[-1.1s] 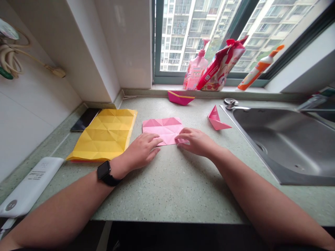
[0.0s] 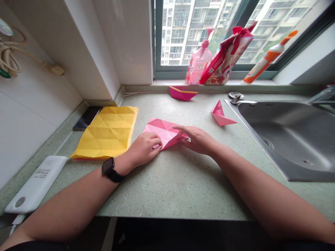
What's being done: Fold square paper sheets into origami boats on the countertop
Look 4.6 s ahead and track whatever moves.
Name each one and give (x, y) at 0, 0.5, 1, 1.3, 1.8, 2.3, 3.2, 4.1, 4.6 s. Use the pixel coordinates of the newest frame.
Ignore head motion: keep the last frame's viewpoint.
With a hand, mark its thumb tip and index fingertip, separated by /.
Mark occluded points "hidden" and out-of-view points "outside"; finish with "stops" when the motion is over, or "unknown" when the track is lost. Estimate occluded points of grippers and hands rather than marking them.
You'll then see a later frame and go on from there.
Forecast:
left hand: (161, 146)/(162, 149) (164, 155)/(170, 151) (166, 159)/(170, 153) (166, 160)/(171, 149) (166, 163)/(171, 151) (166, 164)/(172, 152) (166, 164)/(171, 153) (166, 164)/(172, 152) (163, 156)/(166, 147)
right hand: (180, 139)/(171, 130) (180, 137)/(176, 132) (177, 137)/(173, 132) (175, 138)/(173, 138) (177, 149)/(172, 149) (177, 152)/(171, 151) (186, 137)/(179, 137) (186, 130)/(182, 131) (176, 142)/(172, 141)

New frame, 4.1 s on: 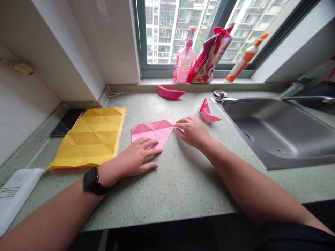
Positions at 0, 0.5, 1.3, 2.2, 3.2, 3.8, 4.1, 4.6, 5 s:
left hand: (158, 166)/(163, 153) (153, 157)/(157, 148) (147, 140)/(148, 134) (154, 153)/(159, 147) (155, 155)/(157, 153) (154, 157)/(158, 153) (151, 150)/(153, 149) (145, 142)/(144, 145) (141, 138)/(141, 138)
right hand: (176, 129)/(173, 130) (166, 143)/(162, 142) (166, 149)/(161, 145) (165, 149)/(160, 142) (162, 150)/(159, 144) stops

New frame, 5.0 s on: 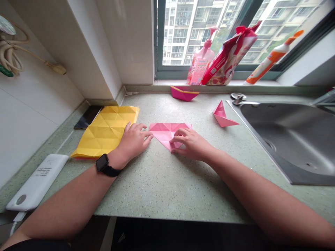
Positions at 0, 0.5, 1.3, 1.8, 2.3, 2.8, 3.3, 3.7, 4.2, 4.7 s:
light pink creased paper sheet: (169, 135) (169, 135) (168, 134) (170, 135) (169, 136) (170, 136) (172, 141) (171, 142) (171, 145) (169, 150)
left hand: (152, 136)/(152, 137) (150, 136)/(149, 135) (167, 163)/(173, 155) (166, 162)/(171, 156) (165, 157)/(169, 154) (166, 161)/(170, 156) (169, 166)/(168, 162) (168, 163)/(173, 156) (165, 156)/(168, 156) (162, 151)/(168, 150)
right hand: (172, 150)/(171, 146) (172, 150)/(170, 145) (173, 149)/(170, 144) (183, 140)/(179, 137) (182, 142)/(177, 138) (183, 134)/(180, 130) (181, 135)/(181, 135) (181, 138)/(179, 139) (183, 134)/(174, 130) (180, 143)/(171, 142)

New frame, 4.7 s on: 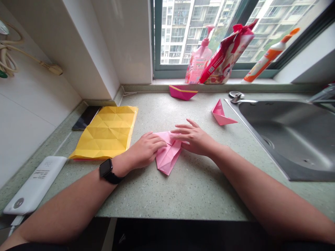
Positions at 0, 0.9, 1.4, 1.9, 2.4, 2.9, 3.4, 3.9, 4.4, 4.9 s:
light pink creased paper sheet: (169, 150) (168, 144) (168, 144) (168, 144) (168, 142) (167, 141) (171, 141) stops
left hand: (161, 150)/(168, 150) (155, 147)/(156, 149) (157, 145)/(154, 147) (155, 143)/(155, 139) (162, 149)/(169, 148) (164, 152)/(171, 149) stops
right hand: (179, 142)/(171, 142) (181, 147)/(179, 151) (180, 143)/(175, 142) (180, 143)/(173, 143) (177, 142)/(174, 144) (175, 146)/(171, 148) (180, 143)/(181, 147) (190, 138)/(191, 144) (182, 137)/(183, 142) (181, 141)/(185, 147)

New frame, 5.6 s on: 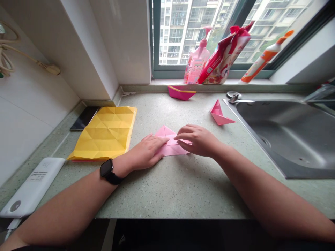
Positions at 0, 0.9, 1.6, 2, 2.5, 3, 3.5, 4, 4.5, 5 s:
light pink creased paper sheet: (169, 142) (165, 143) (164, 143) (164, 143) (165, 137) (170, 138) (158, 159) (163, 139) (165, 140) (167, 140)
left hand: (163, 155)/(172, 143) (158, 152)/(159, 152) (148, 155)/(145, 153) (146, 160)/(145, 153) (154, 142)/(152, 145) (157, 142)/(159, 135) (152, 140)/(155, 130) (161, 147)/(161, 139) (156, 150)/(159, 145) (154, 146)/(159, 137)
right hand: (177, 141)/(174, 143) (173, 150)/(168, 151) (173, 151)/(169, 151) (173, 151)/(169, 151) (173, 149)/(169, 142) (180, 137)/(173, 138) (171, 141)/(169, 137) (169, 147)/(165, 144) (180, 148)/(175, 149) (182, 147)/(179, 149)

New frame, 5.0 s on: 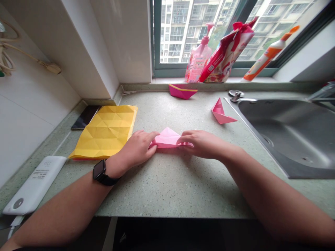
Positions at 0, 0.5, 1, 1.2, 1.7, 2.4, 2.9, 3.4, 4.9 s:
left hand: (155, 145)/(160, 136) (153, 142)/(160, 134) (156, 146)/(166, 148) (154, 148)/(167, 148) (165, 160)/(167, 147) (165, 159)/(167, 147) (165, 158)/(169, 145) (166, 159)/(170, 148) (150, 151)/(144, 152)
right hand: (183, 146)/(180, 148) (183, 141)/(175, 140) (178, 144)/(172, 144) (177, 147)/(172, 149) (178, 149)/(174, 149) (189, 144)/(190, 147) (189, 140)/(191, 145) (176, 149)/(170, 150) (175, 149)/(171, 150)

